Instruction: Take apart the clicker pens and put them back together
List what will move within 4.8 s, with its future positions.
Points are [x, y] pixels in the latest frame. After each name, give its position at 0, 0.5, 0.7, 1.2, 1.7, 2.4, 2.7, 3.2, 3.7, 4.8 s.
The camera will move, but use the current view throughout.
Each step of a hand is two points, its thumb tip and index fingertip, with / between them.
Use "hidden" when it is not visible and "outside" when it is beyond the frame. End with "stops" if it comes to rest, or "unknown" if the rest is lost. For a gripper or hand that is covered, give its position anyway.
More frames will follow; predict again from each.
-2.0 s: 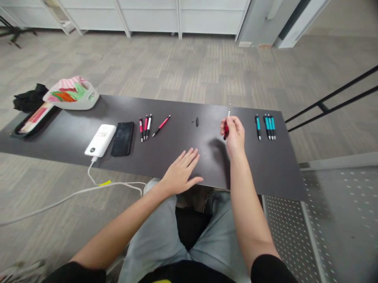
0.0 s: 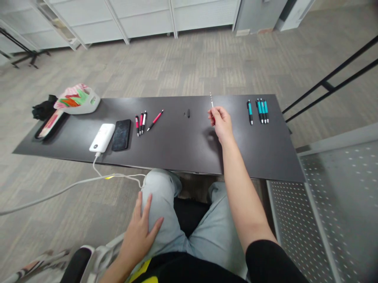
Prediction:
red clicker pen barrel: [213, 116] [204, 112] [205, 102] [208, 105] [210, 102] [210, 102] [210, 102] [209, 103] [209, 103] [213, 101]
white ink refill: [212, 103] [200, 102] [196, 96] [199, 100] [203, 96] [202, 96] [202, 96] [202, 97] [201, 98] [194, 110]
small metal pen spring: [211, 95] [197, 95] [191, 91] [186, 94] [195, 108] [194, 114] stops
left hand: [155, 215]/[144, 193] [181, 171]/[183, 149] [186, 108]/[181, 100] [189, 92]/[184, 96] [193, 111]/[197, 110] [193, 117]/[197, 114] [194, 118]/[197, 114] [192, 120]/[193, 108] [186, 116]/[185, 115] [195, 111]/[195, 112]
right hand: [209, 99]/[210, 113] [198, 103]/[199, 113] [193, 97]/[197, 106] [197, 103]/[202, 108] [200, 97]/[206, 106] [200, 97]/[205, 106] [200, 97]/[205, 106] [199, 97]/[205, 107] [198, 98]/[204, 107] [203, 96]/[208, 97]

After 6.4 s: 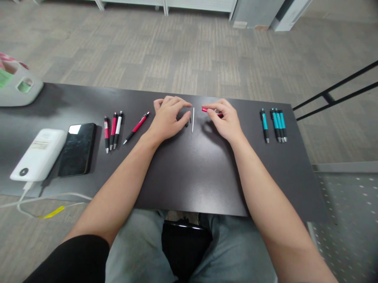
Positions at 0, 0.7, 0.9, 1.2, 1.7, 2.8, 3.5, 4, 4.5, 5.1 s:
red clicker pen barrel: [211, 112] [208, 114] [213, 109] [209, 116] [205, 116] [204, 121] [210, 112] [214, 104] [204, 111] [212, 105]
small white pen clicker piece: hidden [198, 122] [198, 122] [199, 121] [199, 122] [199, 124] [199, 124] [196, 107] [196, 107] hidden
left hand: [187, 114]/[192, 109] [189, 115]/[190, 115] [194, 120]/[196, 120] [197, 122]/[197, 122] [201, 121]/[198, 122] [179, 111]/[178, 112] [200, 125]/[199, 124] [200, 99]/[193, 107] [201, 102]/[196, 107] [199, 123]/[190, 125]
right hand: [201, 109]/[202, 109] [198, 120]/[204, 108] [202, 109]/[210, 100] [198, 117]/[205, 106] [199, 116]/[202, 108] [201, 115]/[201, 114] [204, 119]/[206, 108] [211, 99]/[210, 109] [196, 115]/[200, 117] [205, 103]/[206, 113]

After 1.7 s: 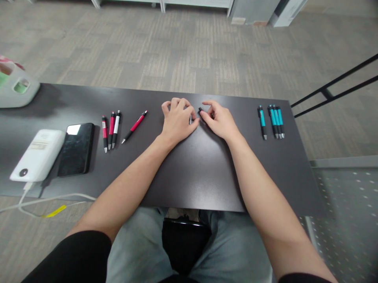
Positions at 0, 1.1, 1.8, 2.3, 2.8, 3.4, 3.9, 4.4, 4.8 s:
red clicker pen barrel: [203, 114] [201, 119] [207, 110] [211, 102] [201, 109] [210, 102] [215, 99] [223, 93] [211, 99]
white ink refill: [191, 119] [191, 119] [191, 119] [191, 119] [191, 119] [191, 118] [202, 124] [211, 120] [192, 91]
small white pen clicker piece: [197, 119] [197, 122] [197, 122] [193, 105] [193, 105] hidden hidden hidden hidden
left hand: [199, 119]/[195, 120] [177, 109]/[175, 110] [198, 123]/[197, 122] [197, 97]/[191, 105] [197, 100]/[193, 105] [197, 121]/[188, 123] [196, 129]/[194, 135] [202, 127]/[201, 131] [184, 86]/[176, 94]
right hand: [197, 114]/[200, 106] [199, 113]/[199, 112] [202, 117]/[203, 106] [208, 97]/[208, 106] [194, 113]/[198, 115] [202, 101]/[203, 111] [209, 97]/[207, 105] [218, 91]/[212, 102] [205, 100]/[207, 104]

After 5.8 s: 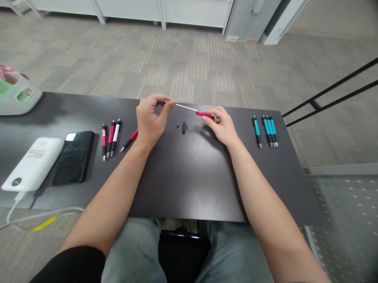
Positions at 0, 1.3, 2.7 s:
red clicker pen barrel: [206, 116] [196, 122] [202, 116]
white ink refill: [184, 106] [185, 114] [193, 104]
left hand: [178, 98]/[169, 106] [197, 110]/[186, 117] [184, 102]/[177, 104]
right hand: [198, 117]/[198, 117] [191, 126]/[190, 125] [194, 120]/[196, 119]

